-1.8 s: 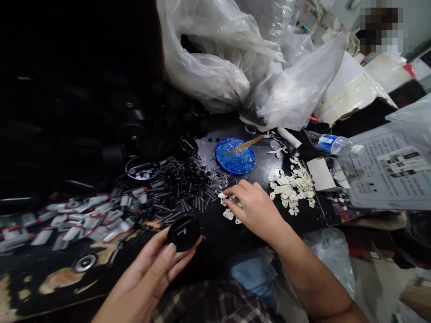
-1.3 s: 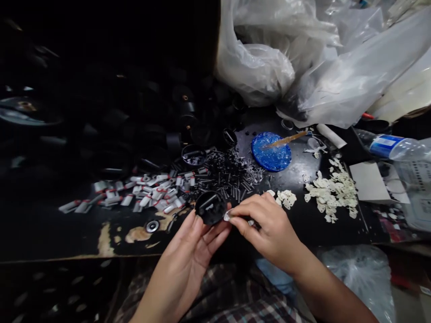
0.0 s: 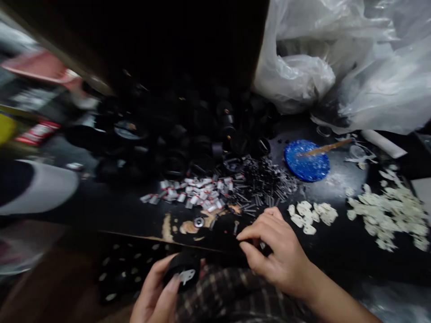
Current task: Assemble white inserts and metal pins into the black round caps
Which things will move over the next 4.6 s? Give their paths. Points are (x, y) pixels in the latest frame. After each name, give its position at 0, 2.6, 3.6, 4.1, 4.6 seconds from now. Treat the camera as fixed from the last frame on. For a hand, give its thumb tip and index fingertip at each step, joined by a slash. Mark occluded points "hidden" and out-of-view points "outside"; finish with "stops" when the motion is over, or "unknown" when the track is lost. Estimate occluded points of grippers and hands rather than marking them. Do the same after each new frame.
black round cap: hidden (221, 224) hidden hidden (221, 206)
small metal-tipped hand tool: (260, 244) (248, 219) hidden hidden (257, 214)
left hand: (182, 258)/(181, 248) (215, 228)/(207, 212) unknown
right hand: (246, 245)/(241, 246) (248, 223)/(235, 220) (236, 194)/(236, 186) unknown

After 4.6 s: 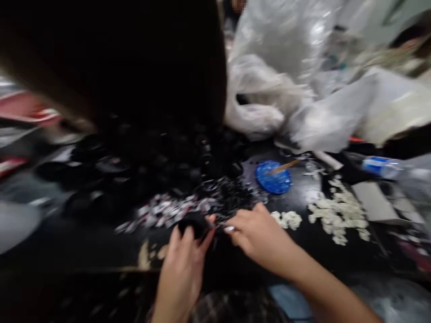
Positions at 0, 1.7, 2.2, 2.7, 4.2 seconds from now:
black round cap: (193, 226) hidden (220, 223) (226, 223) (209, 230)
small metal-tipped hand tool: (228, 230) (276, 175) (282, 189) (263, 213) (244, 225)
small metal spring: hidden (266, 172) (260, 185) (238, 214) hidden
right hand: (227, 232)/(225, 237) (271, 173)/(272, 175) (265, 182)/(266, 187) (244, 212)/(245, 214) (235, 224)/(235, 223)

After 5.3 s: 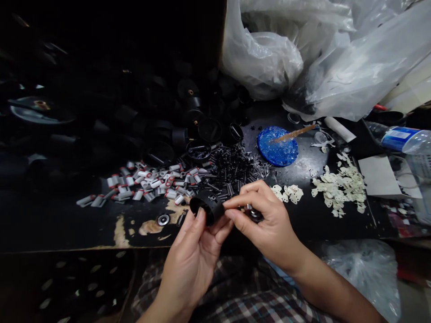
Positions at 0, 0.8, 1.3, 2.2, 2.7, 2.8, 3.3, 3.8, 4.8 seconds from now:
black round cap: (206, 207) (214, 218) (216, 224) (215, 219) (198, 216) (203, 218) (216, 217) (226, 203) (240, 207)
small metal-tipped hand tool: (253, 214) (258, 220) (258, 218) (248, 232) (239, 219) (241, 218) (266, 192) (255, 206) (255, 220)
left hand: (206, 205)/(209, 200) (209, 213)/(211, 203) (214, 215)/(218, 208) (212, 210)/(218, 202) (199, 208)/(200, 198) (203, 210)/(204, 201) (214, 219)/(211, 205) (224, 203)/(223, 192) (241, 221)/(238, 205)
right hand: (231, 212)/(227, 205) (230, 219)/(231, 219) (227, 224)/(232, 220) (232, 225)/(226, 216) (238, 229)/(224, 216) (239, 227)/(226, 216) (261, 200)/(257, 200) (251, 200)/(251, 203) (244, 212)/(242, 216)

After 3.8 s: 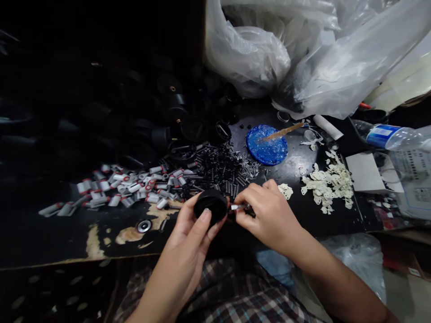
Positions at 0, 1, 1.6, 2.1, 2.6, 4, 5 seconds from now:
black round cap: (211, 206) (225, 210) (222, 207) (212, 202) (221, 204) (216, 215) (215, 219)
white plastic insert: hidden hidden (265, 185) (232, 208) (228, 211) (218, 224) (218, 223)
small metal-tipped hand tool: (242, 208) (241, 223) (275, 185) (253, 209) (239, 230) (249, 224) (248, 221)
left hand: (208, 207)/(208, 194) (226, 225)/(224, 207) (214, 211)/(210, 197) (205, 207)/(215, 197) (216, 213)/(216, 200) (213, 224)/(211, 204) (223, 221)/(216, 200)
right hand: (238, 202)/(238, 205) (230, 215)/(228, 219) (271, 181)/(271, 183) (235, 211)/(234, 210) (233, 216)/(228, 218) (225, 223)/(226, 214) (224, 219)/(231, 222)

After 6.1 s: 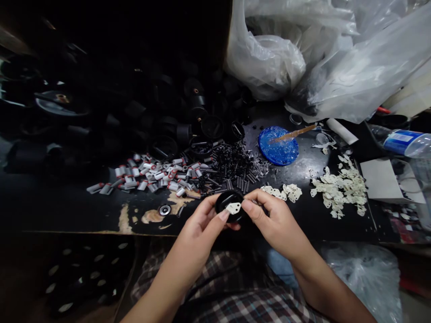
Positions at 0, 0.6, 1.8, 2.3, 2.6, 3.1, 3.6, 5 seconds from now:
black round cap: (230, 205) (215, 211) hidden hidden hidden hidden hidden hidden
black round cap: hidden hidden hidden (172, 201) (175, 210) (159, 196) (174, 204) (215, 192)
white plastic insert: (233, 208) (220, 217) hidden hidden hidden hidden hidden hidden
small metal-tipped hand tool: hidden (245, 218) (192, 221) (208, 204) (211, 197) (201, 182) (222, 192) (283, 171)
left hand: (227, 207)/(230, 198) (210, 218)/(213, 198) outside (152, 213)/(146, 200) (167, 211)/(169, 197) (158, 197)/(161, 186) (175, 201)/(180, 192) (212, 194)/(211, 182)
right hand: (242, 203)/(241, 210) (221, 214)/(220, 216) (173, 235)/(165, 239) (182, 216)/(187, 205) (187, 197)/(192, 196) (188, 185)/(186, 184) (221, 195)/(220, 188) (267, 164)/(268, 166)

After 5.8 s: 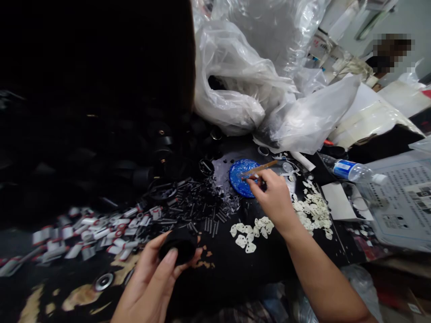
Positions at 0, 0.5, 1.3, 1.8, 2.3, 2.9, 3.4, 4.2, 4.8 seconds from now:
black round cap: (178, 246) (184, 242) (186, 283) (158, 269) (162, 257) (173, 267) (174, 272) (177, 268) (159, 271)
small metal-tipped hand tool: (257, 179) (235, 221) (231, 256) (199, 227) (209, 249) (212, 256) (214, 262) (203, 279) (203, 260)
small metal spring: (244, 177) (203, 226) (205, 280) hidden hidden hidden hidden hidden hidden
left hand: (178, 244)/(174, 228) (183, 240)/(192, 229) (184, 276)/(192, 264) (158, 262)/(165, 246) (166, 252)/(164, 246) (163, 265)/(171, 246) (170, 260)/(179, 248) (173, 258)/(181, 245) (156, 262)/(166, 249)
right hand: (250, 179)/(250, 180) (209, 225)/(213, 227) (204, 277)/(203, 281) (201, 228)/(201, 228) (189, 251)/(193, 247) (186, 259)/(183, 254) (189, 269)/(189, 267) (195, 269)/(187, 267) (208, 275)/(192, 256)

